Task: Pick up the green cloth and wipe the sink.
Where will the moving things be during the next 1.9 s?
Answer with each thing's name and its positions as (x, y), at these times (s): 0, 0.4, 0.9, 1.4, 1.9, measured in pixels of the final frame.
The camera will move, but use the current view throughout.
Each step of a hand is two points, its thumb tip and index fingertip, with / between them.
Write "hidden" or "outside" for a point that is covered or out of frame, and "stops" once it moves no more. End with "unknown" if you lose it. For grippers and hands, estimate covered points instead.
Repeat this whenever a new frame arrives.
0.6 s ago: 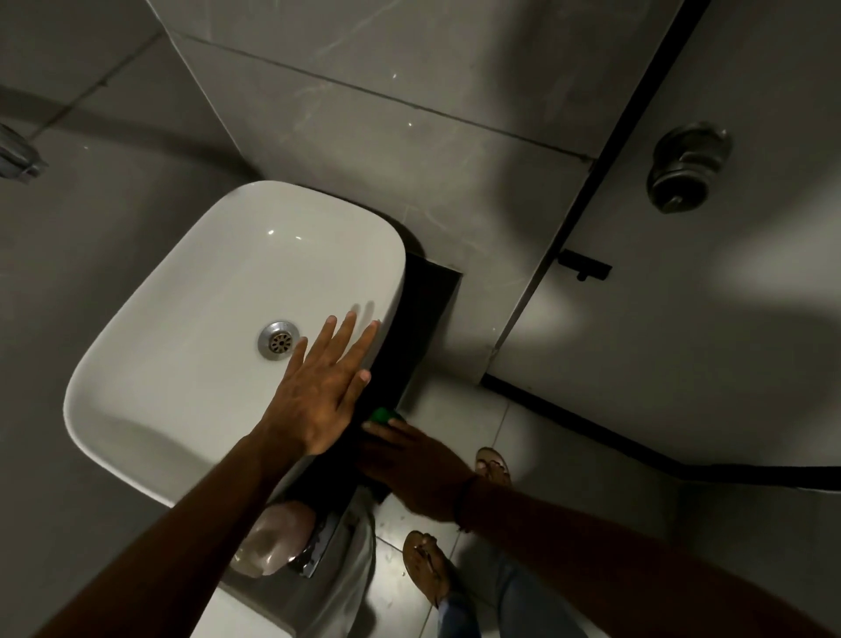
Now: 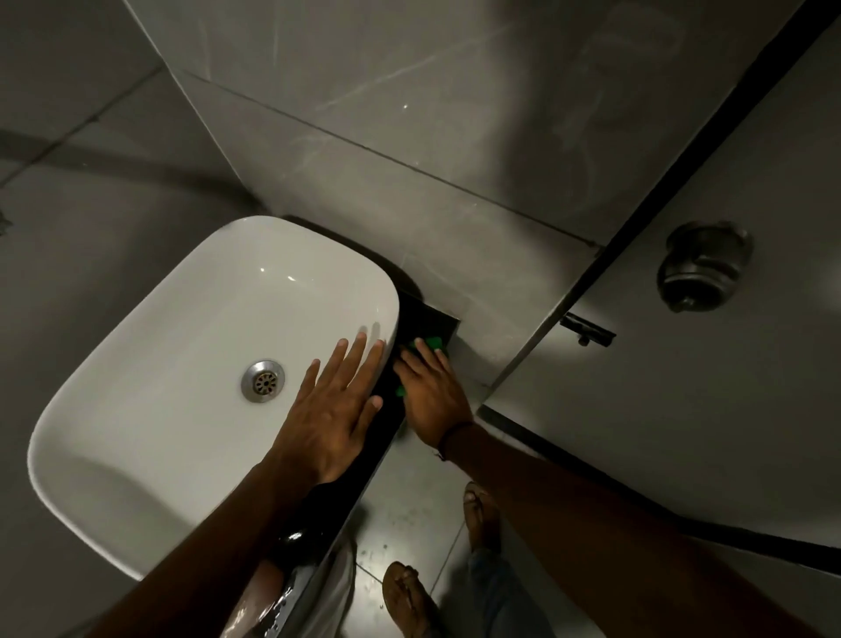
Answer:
green cloth: (423, 355) (434, 324) (428, 329) outside outside
left hand: (379, 395)/(376, 342) (392, 378)/(383, 327) (405, 392)/(383, 338) outside outside
right hand: (406, 384)/(397, 359) (415, 361)/(399, 321) (404, 362)/(388, 335) outside outside

